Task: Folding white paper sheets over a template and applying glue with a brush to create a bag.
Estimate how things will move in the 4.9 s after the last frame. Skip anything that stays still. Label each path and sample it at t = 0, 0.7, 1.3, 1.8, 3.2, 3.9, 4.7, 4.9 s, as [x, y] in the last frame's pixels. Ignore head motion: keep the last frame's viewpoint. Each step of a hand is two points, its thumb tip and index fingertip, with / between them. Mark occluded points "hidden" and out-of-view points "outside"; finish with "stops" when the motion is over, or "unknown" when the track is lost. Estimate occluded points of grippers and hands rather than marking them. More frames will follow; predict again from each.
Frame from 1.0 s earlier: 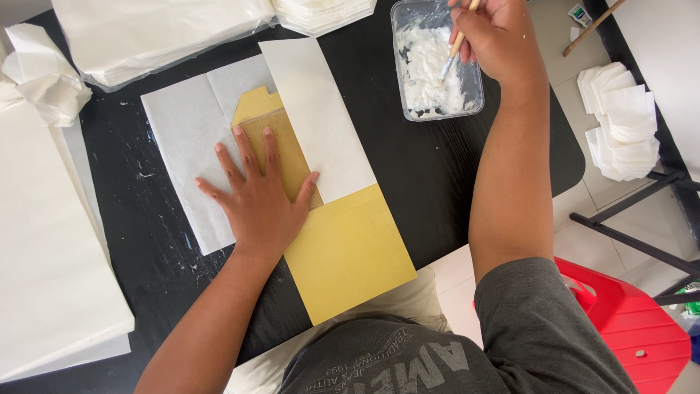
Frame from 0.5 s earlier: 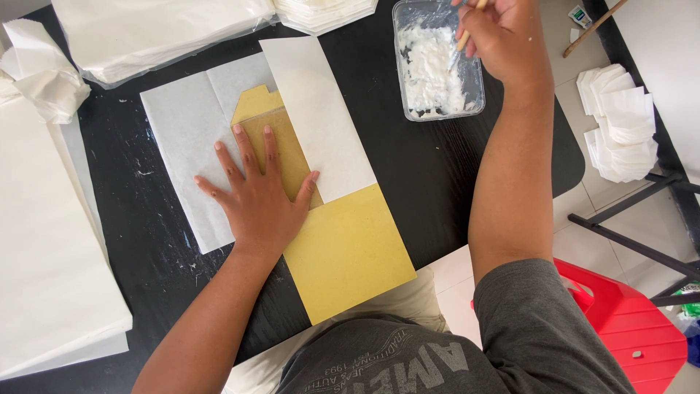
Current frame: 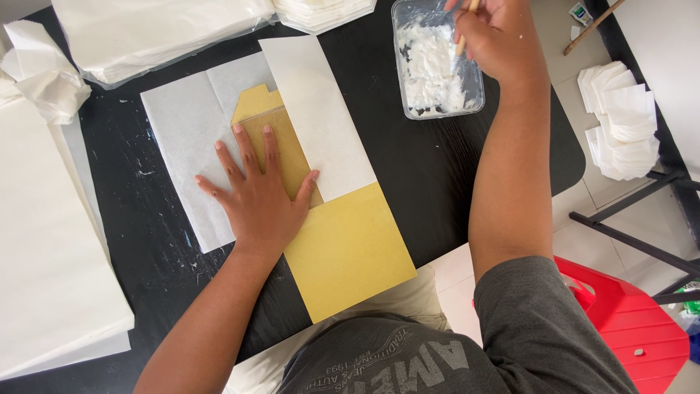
wooden-handled glue brush: [471, 11] outside outside [292, 30] [151, 26] [160, 17] [362, 33] [456, 55]
right hand: [470, 21]/[450, 12] outside outside [268, 59]/[275, 21] [125, 46]/[136, 38] [135, 32]/[141, 14] outside outside

